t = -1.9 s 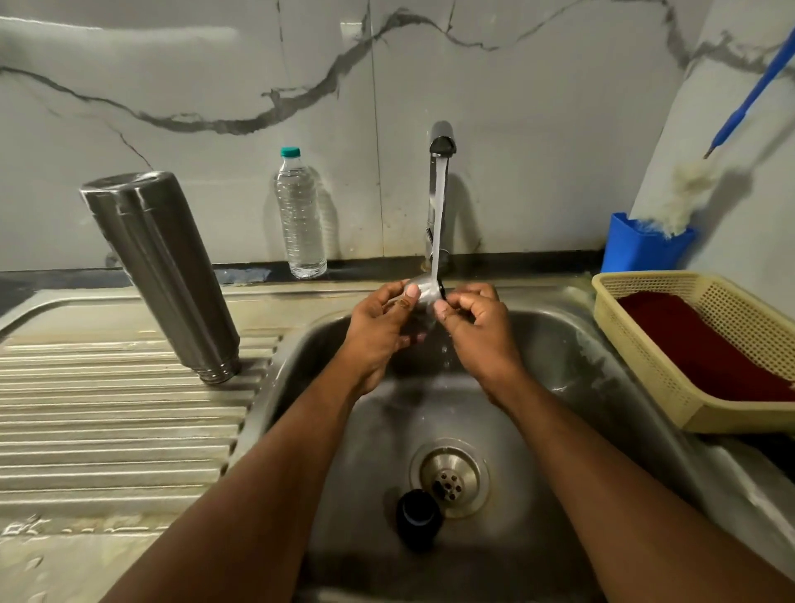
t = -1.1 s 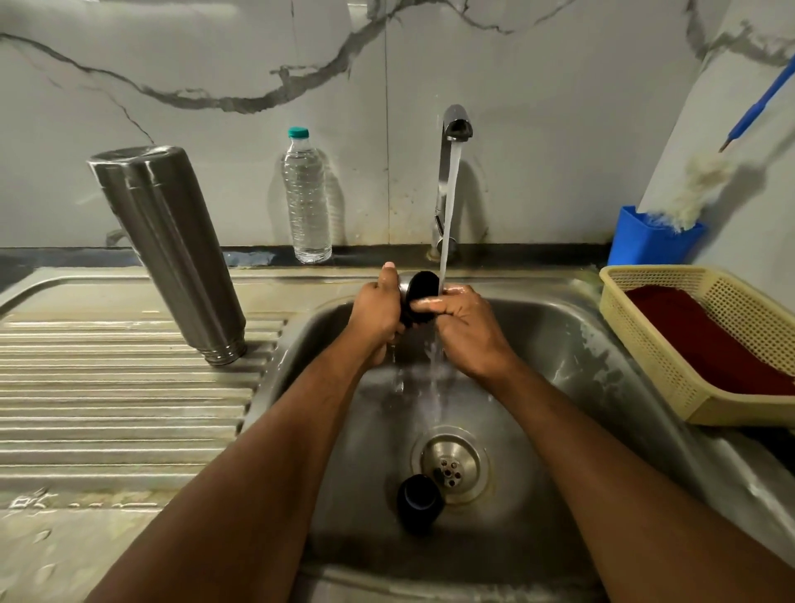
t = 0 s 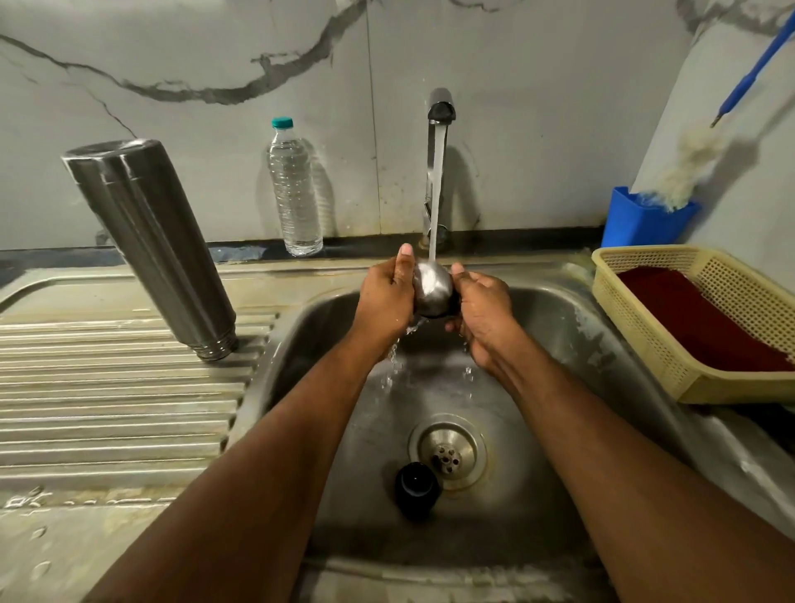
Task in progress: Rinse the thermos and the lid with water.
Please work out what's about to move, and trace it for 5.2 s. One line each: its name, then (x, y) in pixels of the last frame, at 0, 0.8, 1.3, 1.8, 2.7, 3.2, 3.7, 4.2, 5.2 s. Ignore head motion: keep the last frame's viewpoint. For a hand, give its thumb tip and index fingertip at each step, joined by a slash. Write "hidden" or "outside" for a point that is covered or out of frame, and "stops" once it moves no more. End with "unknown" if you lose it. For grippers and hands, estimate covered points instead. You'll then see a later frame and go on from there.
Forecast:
steel cup lid: (431, 287) (421, 276) (425, 276) (428, 277) (432, 278) (398, 312) (216, 370) (183, 391) (178, 392)
black thermos stopper: (416, 489) (416, 489) (416, 489) (416, 489) (416, 489) (416, 489) (416, 489) (416, 489) (412, 425)
left hand: (405, 246)/(423, 279) (405, 252)/(422, 266) (418, 275)/(419, 251) (413, 262)/(431, 259) (414, 296)/(427, 275) (383, 329)/(382, 300) (193, 412)/(183, 364) (154, 414)/(125, 359) (385, 438)/(390, 433)
right hand: (458, 267)/(439, 274) (430, 283)/(419, 268) (442, 265)/(428, 261) (434, 276)/(422, 268) (435, 304)/(443, 255) (400, 325)/(416, 295) (214, 405)/(226, 355) (204, 401)/(215, 335) (417, 441)/(411, 419)

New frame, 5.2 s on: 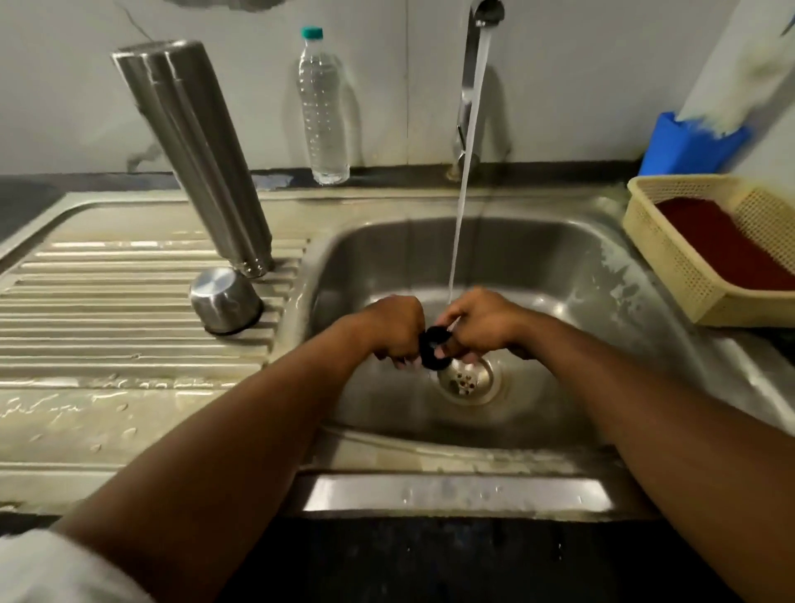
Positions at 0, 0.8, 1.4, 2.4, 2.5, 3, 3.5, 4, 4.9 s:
black thermos stopper: (435, 347) (445, 220) (457, 224) (449, 215) (451, 222) (464, 223) (464, 220) (443, 215) (450, 216)
left hand: (410, 357)/(415, 353) (424, 219)/(442, 204) (443, 218)/(457, 208) (450, 234)/(439, 197) (453, 239)/(442, 198) (455, 239)/(447, 201) (445, 218)/(443, 209) (422, 211)/(426, 207) (443, 218)/(439, 209)
right hand: (440, 359)/(435, 340) (457, 215)/(467, 223) (466, 201)/(475, 222) (463, 204)/(463, 197) (464, 211)/(465, 205) (472, 213)/(465, 208) (475, 217)/(473, 212) (461, 225)/(461, 207) (465, 221)/(469, 210)

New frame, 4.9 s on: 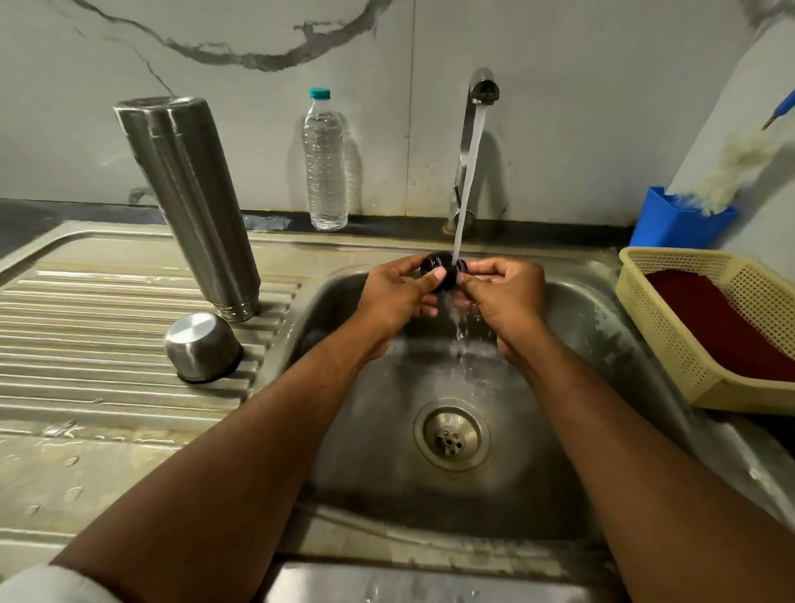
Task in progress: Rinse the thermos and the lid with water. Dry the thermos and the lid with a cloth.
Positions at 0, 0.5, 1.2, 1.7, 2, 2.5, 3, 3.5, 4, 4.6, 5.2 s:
black thermos stopper: (442, 271) (432, 259) (217, 348) (197, 394) (185, 397) stops
left hand: (435, 273)/(433, 263) (440, 285)/(422, 253) (190, 391)/(185, 335) (153, 459)/(153, 387) (191, 351)/(166, 314) (429, 220)/(424, 205) (440, 197)/(451, 196) (461, 191)/(464, 186) (438, 302)/(440, 290) (429, 312)/(423, 288) (438, 323)/(438, 293)
right hand: (457, 278)/(462, 268) (454, 284)/(453, 271) (197, 344)/(228, 327) (171, 412)/(199, 375) (265, 333)/(290, 336) (467, 302)/(466, 305) (462, 300)/(465, 296) (460, 301)/(466, 301) (463, 315)/(467, 312) (520, 246)/(537, 242) (695, 342)/(755, 316)

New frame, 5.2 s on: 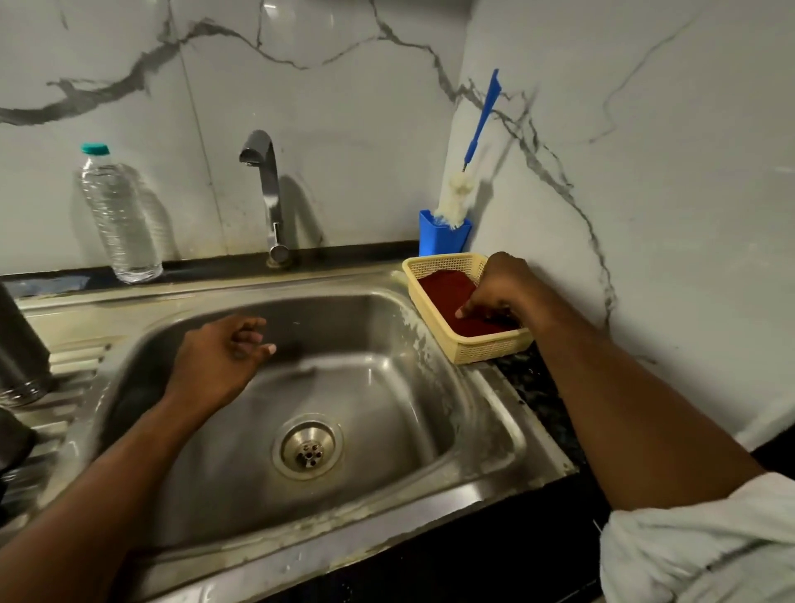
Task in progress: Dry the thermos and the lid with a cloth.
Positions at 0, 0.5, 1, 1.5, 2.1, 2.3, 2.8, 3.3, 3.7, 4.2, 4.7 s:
stainless steel thermos: (12, 342) (12, 342) (12, 342) (12, 342) outside outside (158, 335) (197, 344) (236, 354) (176, 329) (161, 335)
red cloth: (460, 305) (459, 298) (482, 230) (310, 321) (263, 348) (259, 345) (282, 273) (228, 318) (265, 301) (271, 356) (256, 373)
left hand: (268, 351)/(263, 324) (270, 355)/(263, 326) (272, 352)/(263, 319) (212, 279)/(191, 243) outside outside (204, 294)/(193, 290) (217, 299)/(216, 298) (266, 321)/(258, 295) (213, 297)/(202, 283) (197, 297)/(191, 285)
right hand: (453, 320)/(484, 295) (449, 305)/(478, 274) (463, 208)/(483, 200) (317, 293)/(317, 286) (276, 324)/(279, 314) (268, 322)/(273, 307) (291, 271)/(305, 244) (239, 322)/(226, 284) (269, 292)/(258, 272) (264, 320)/(245, 317) (252, 330)/(234, 327)

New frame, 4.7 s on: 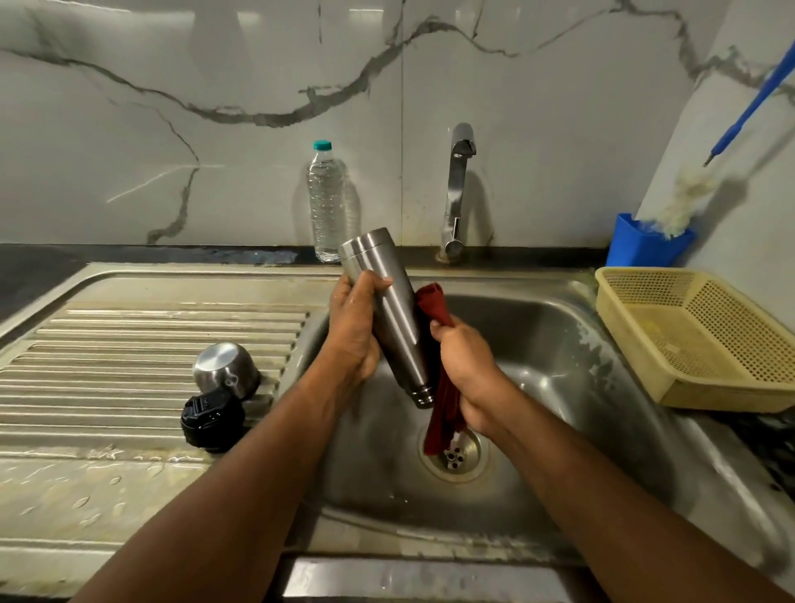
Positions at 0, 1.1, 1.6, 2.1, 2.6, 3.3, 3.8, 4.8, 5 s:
stainless steel thermos: (391, 317) (416, 340) (427, 349) (408, 328) (403, 326) (427, 334) (409, 338) (380, 319) (413, 336)
red cloth: (441, 367) (453, 320) (461, 319) (440, 338) (429, 371) (458, 326) (436, 365) (423, 392) (442, 371)
left hand: (391, 283)/(383, 270) (425, 273)/(427, 267) (441, 280)/(443, 289) (431, 274)/(404, 270) (419, 272)/(392, 262) (443, 280)/(424, 268) (407, 265)/(407, 272) (380, 249)/(369, 255) (421, 266)/(415, 259)
right hand: (431, 321)/(414, 315) (452, 283)/(448, 251) (460, 283)/(467, 245) (441, 298)/(430, 272) (435, 324)/(414, 318) (464, 290)/(448, 272) (441, 319)/(417, 315) (418, 338)/(397, 336) (443, 323)/(421, 324)

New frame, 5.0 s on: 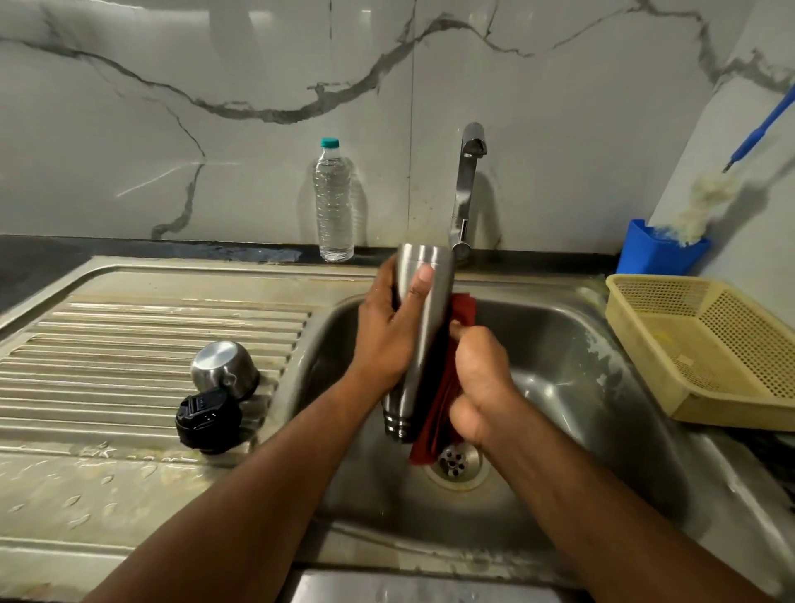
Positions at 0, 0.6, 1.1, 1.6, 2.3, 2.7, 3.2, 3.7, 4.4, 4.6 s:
stainless steel thermos: (416, 339) (410, 342) (403, 330) (423, 320) (417, 333) (413, 321) (388, 290) (406, 299) (368, 282) (365, 283)
red cloth: (446, 377) (444, 370) (456, 339) (454, 294) (470, 320) (451, 374) (416, 313) (449, 365) (443, 341) (441, 313)
left hand: (427, 268)/(421, 260) (412, 266)/(412, 270) (442, 307)/(420, 267) (464, 330)/(444, 278) (453, 306)/(428, 268) (436, 296)/(404, 262) (406, 250)/(395, 251) (394, 263)/(408, 245) (337, 231)/(348, 230) (348, 229)/(333, 249)
right hand: (448, 327)/(425, 327) (446, 321)/(422, 321) (467, 296)/(443, 292) (459, 305)/(451, 255) (485, 284)/(462, 277) (440, 323)/(428, 317) (393, 385)/(433, 265) (413, 373)/(420, 325) (410, 376)/(430, 304) (415, 358)/(444, 285)

